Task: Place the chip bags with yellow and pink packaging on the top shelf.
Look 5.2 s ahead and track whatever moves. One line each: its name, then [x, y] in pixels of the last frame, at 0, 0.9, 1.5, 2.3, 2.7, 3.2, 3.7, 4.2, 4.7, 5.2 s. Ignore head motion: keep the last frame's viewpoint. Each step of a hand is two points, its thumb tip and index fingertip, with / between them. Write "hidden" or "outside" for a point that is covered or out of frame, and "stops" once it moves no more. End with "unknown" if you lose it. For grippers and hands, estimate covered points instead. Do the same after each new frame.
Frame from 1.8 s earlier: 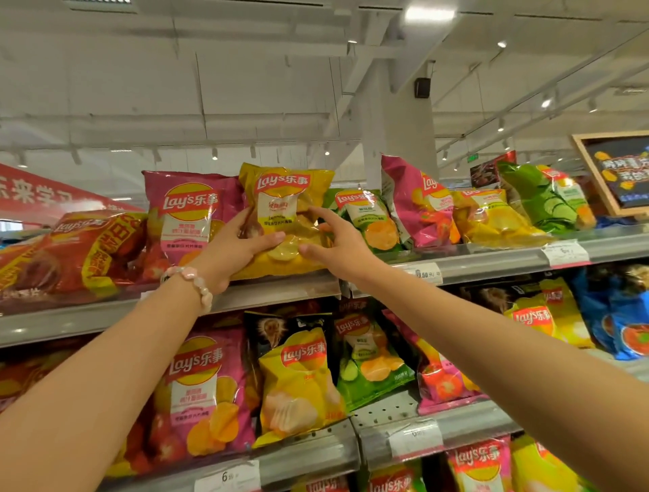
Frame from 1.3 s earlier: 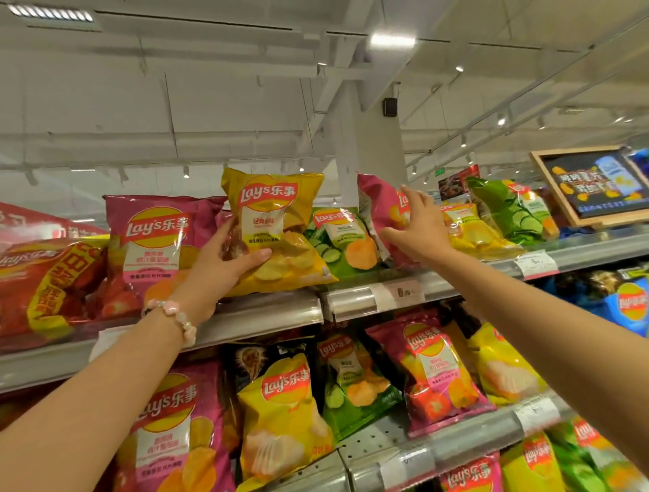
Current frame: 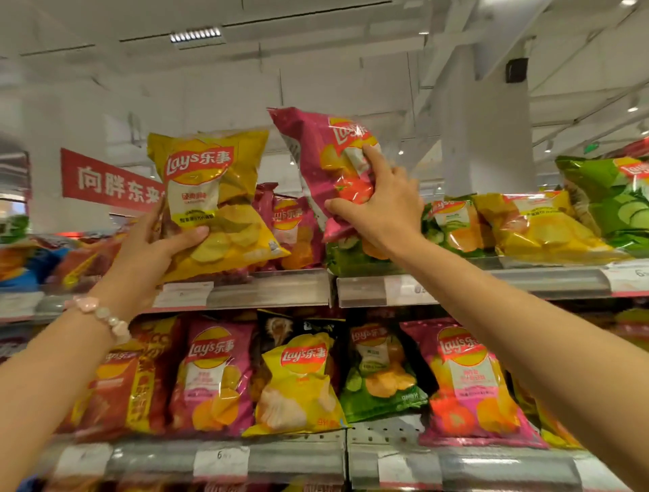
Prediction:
yellow Lay's chip bag: [210, 203] [165, 220] [162, 215] [164, 217] [155, 213] [166, 217] [206, 206] [335, 191] [431, 168] [456, 195]
pink Lay's chip bag: [333, 170] [273, 204] [279, 205] [279, 203] [281, 209] [289, 216] [297, 210] [282, 219] stops
left hand: [205, 230]/[190, 194] [145, 256]/[141, 210] [143, 250]/[137, 204] [146, 250]/[143, 205] [137, 249]/[136, 204] [148, 251]/[144, 203] [192, 241]/[188, 198] [340, 217]/[305, 175] [459, 220]/[397, 162] [442, 300]/[406, 224]
right hand: [327, 194]/[368, 142] [250, 241]/[291, 199] [245, 239]/[299, 209] [272, 251]/[281, 200] [281, 247]/[286, 204] [270, 260]/[286, 217] [278, 218]/[296, 193] [322, 181]/[360, 162] [417, 165]/[457, 137] [449, 189]/[472, 174]

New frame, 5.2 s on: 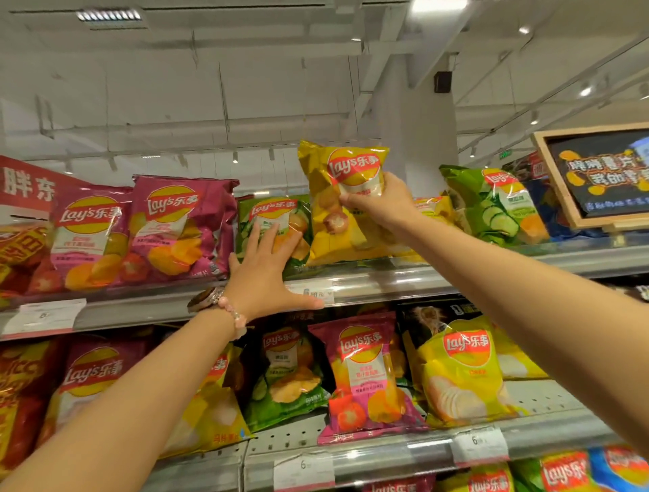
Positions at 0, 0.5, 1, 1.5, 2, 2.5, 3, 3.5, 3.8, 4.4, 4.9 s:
yellow Lay's chip bag: [347, 201] [346, 220] [351, 219] [351, 221] [353, 222] [363, 195] [349, 187] [325, 174] [275, 171] [228, 172] [276, 186]
green cucumber Lay's chip bag: [497, 205] [497, 205] [497, 205] [497, 205] [497, 205] [497, 205] [476, 201] [493, 165] [381, 167] [343, 208] [344, 214]
left hand: [325, 305]/[301, 229] [324, 307]/[298, 232] [324, 306]/[298, 233] [323, 308]/[298, 233] [327, 308]/[301, 230] [376, 198]/[326, 190] [357, 194]/[322, 186] [328, 187]/[301, 176] [280, 184]/[254, 173] [232, 193]/[204, 177] [277, 200]/[256, 188]
right hand: [338, 195]/[363, 181] [341, 209]/[379, 188] [327, 248]/[341, 215] [330, 249]/[343, 220] [343, 249]/[346, 219] [355, 235]/[361, 201] [478, 210]/[534, 158] [492, 188]/[544, 142] [390, 172]/[422, 132] [317, 227]/[357, 184] [343, 208]/[359, 184]

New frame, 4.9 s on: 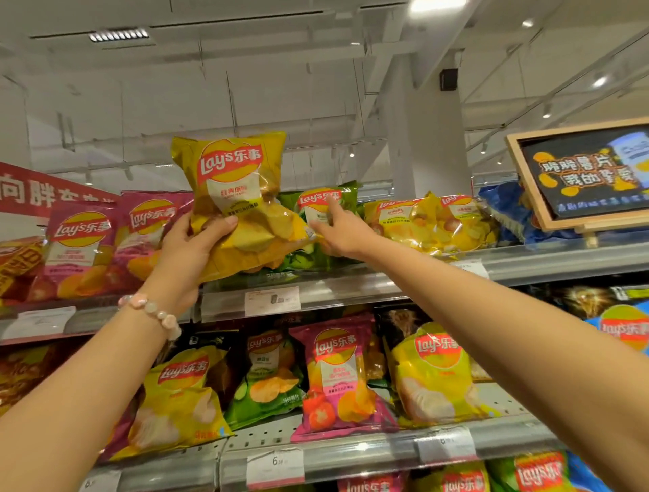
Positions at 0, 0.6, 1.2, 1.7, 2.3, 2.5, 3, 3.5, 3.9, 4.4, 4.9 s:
yellow Lay's chip bag: [237, 201] [374, 185] [466, 176] [447, 208] [446, 207] [447, 208] [451, 208] [447, 205] [453, 205] [457, 200] [457, 200]
left hand: [235, 214]/[222, 202] [396, 210]/[354, 189] [436, 292]/[420, 231] [434, 294]/[420, 244] [436, 293]/[420, 247] [436, 293]/[420, 247] [436, 293]/[421, 248] [434, 292]/[420, 249] [390, 300]/[372, 260] [345, 420]/[299, 376] [328, 421]/[313, 385]
right hand: [309, 218]/[328, 193] [380, 195]/[423, 134] [479, 192]/[527, 134] [464, 215]/[488, 179] [479, 207]/[487, 190] [476, 215]/[486, 202] [463, 216]/[483, 195] [466, 217]/[484, 195] [469, 243]/[484, 210] [368, 391]/[370, 350] [342, 397]/[360, 370]

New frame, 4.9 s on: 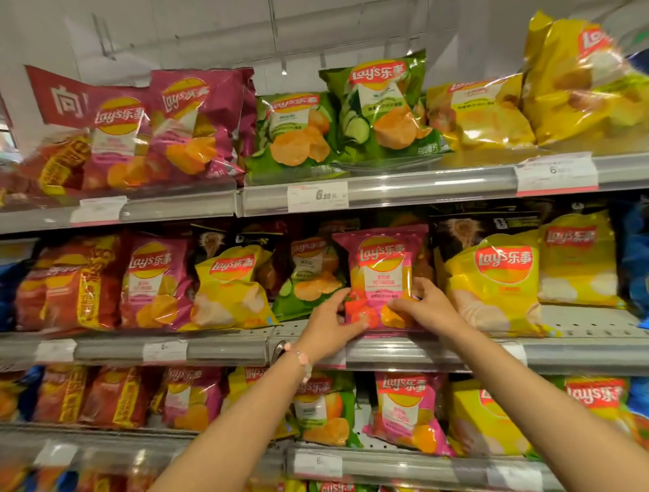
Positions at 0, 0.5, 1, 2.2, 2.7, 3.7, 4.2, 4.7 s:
pink tomato Lay's chip bag: [383, 279] [378, 279] [376, 279] [265, 272] [238, 280] [228, 280] stops
yellow and black Lay's chip bag: [231, 281] [234, 280] [234, 278] [135, 298] [129, 300] [195, 298] [290, 292] [372, 299]
left hand: [371, 322]/[357, 289] [253, 300]/[205, 262] [252, 296]/[209, 262] [138, 323]/[89, 278] [129, 323]/[84, 277] [198, 334]/[147, 271] [296, 344]/[251, 264] [359, 323]/[352, 281]
right hand: [386, 302]/[406, 280] [387, 302]/[390, 289] [391, 299]/[394, 287] [260, 288]/[286, 281] [241, 300]/[263, 286] [218, 270]/[258, 247] [287, 276]/[325, 251] [381, 279]/[394, 256]

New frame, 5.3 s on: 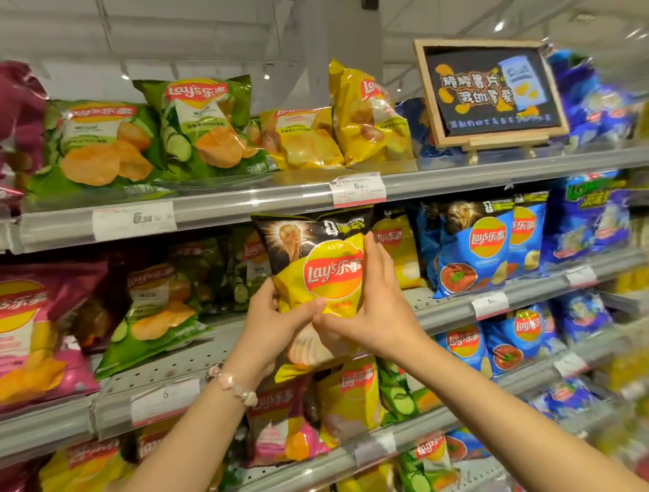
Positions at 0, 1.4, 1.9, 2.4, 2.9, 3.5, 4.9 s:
yellow and black Lay's chip bag: [319, 289] [397, 257] stops
left hand: [325, 305]/[306, 279] [361, 315]/[340, 266] [359, 316]/[339, 266] [358, 314]/[339, 266] [359, 306]/[339, 266] [366, 367]/[348, 334] [351, 436]/[346, 370]
right hand: [311, 316]/[368, 228] [388, 283]/[417, 229] [386, 282]/[413, 234] [394, 271]/[410, 240] [400, 271]/[414, 241] [410, 306]/[411, 283] [398, 370]/[420, 338]

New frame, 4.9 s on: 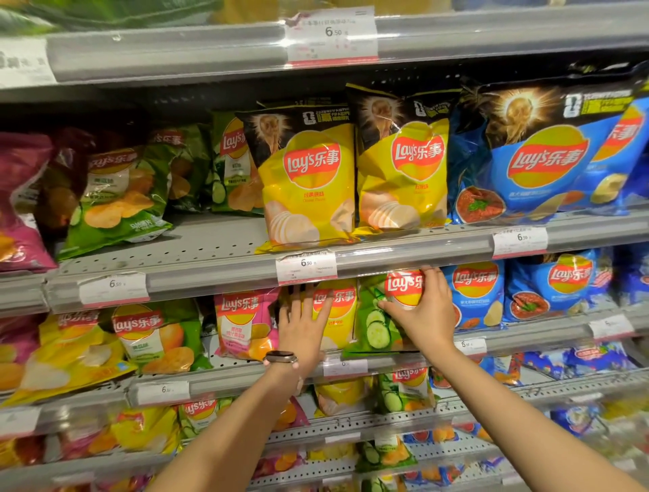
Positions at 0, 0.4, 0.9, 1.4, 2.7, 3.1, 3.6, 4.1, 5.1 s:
green cucumber Lay's chip bag: [390, 312] [375, 326] [335, 342] [324, 339] [228, 329] [220, 333] hidden hidden hidden
pink Lay's chip bag: [246, 325] [246, 325] [224, 334] [155, 349] outside outside outside outside outside
yellow Lay's chip bag with white chips: [71, 353] [71, 353] [71, 353] [71, 353] [71, 353] [71, 353] [71, 353] [89, 348] [40, 369]
left hand: [323, 350]/[327, 289] [300, 337]/[290, 311] [269, 334]/[229, 311] [244, 336]/[214, 313] [142, 418]/[112, 378] [148, 406]/[111, 375] [152, 398]/[120, 368] [62, 357]/[26, 344] outside
right hand: [379, 299]/[417, 268] [357, 326]/[390, 286] [315, 349]/[348, 305] [308, 345]/[341, 304] [218, 320]/[257, 294] [217, 326]/[251, 294] [104, 412]/[164, 344] [150, 383]/[183, 341] [109, 398]/[153, 350]

